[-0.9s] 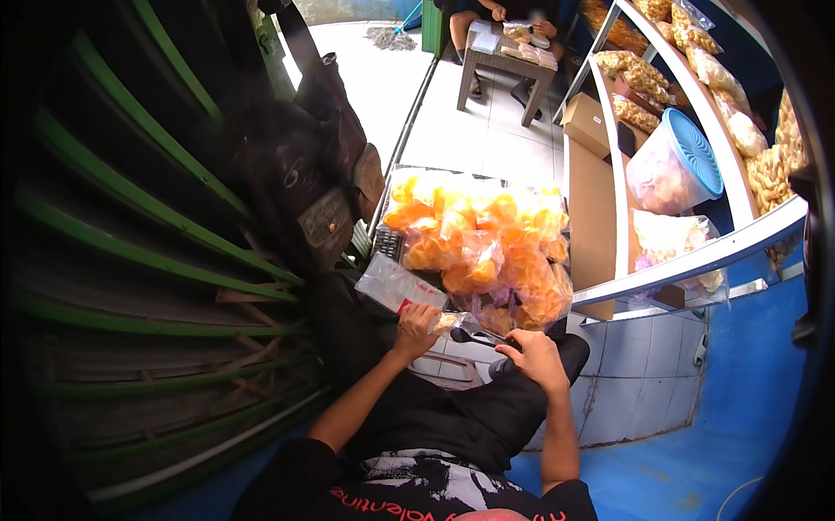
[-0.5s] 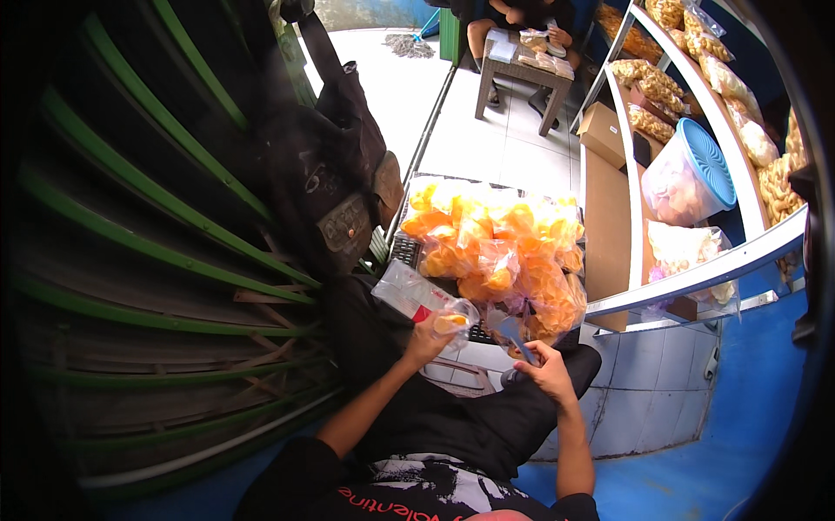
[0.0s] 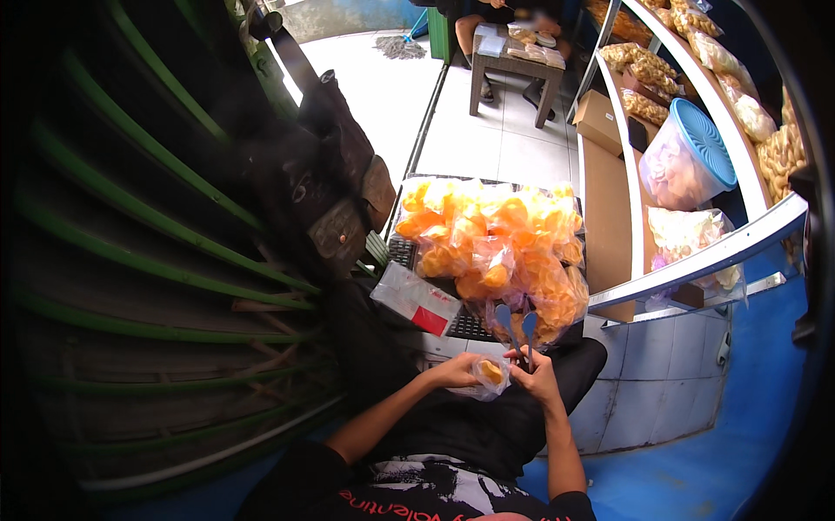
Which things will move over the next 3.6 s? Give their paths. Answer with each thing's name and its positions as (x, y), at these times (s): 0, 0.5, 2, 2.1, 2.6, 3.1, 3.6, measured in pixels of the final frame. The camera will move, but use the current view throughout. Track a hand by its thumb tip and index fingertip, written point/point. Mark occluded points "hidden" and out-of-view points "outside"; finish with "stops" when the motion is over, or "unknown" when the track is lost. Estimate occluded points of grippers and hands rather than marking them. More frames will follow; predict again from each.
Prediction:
small clear plastic bag with orange chips: (488, 375) (489, 381) (497, 343) (489, 343) (482, 362) (486, 358) (482, 343)
metal tongs: (519, 339) (513, 355) (556, 331) (555, 327) (528, 326) (535, 328) (534, 329)
left hand: (490, 383)/(500, 366) (492, 385)/(502, 372) (478, 343)/(480, 334) (467, 337)/(470, 329) (469, 348)/(473, 342) (469, 346)/(474, 339) (459, 339)/(465, 332)
right hand: (506, 368)/(506, 356) (503, 374)/(509, 367) (540, 338)/(534, 335) (542, 340)/(539, 337) (506, 351)/(515, 351) (518, 350)/(520, 355) (547, 341)/(525, 349)

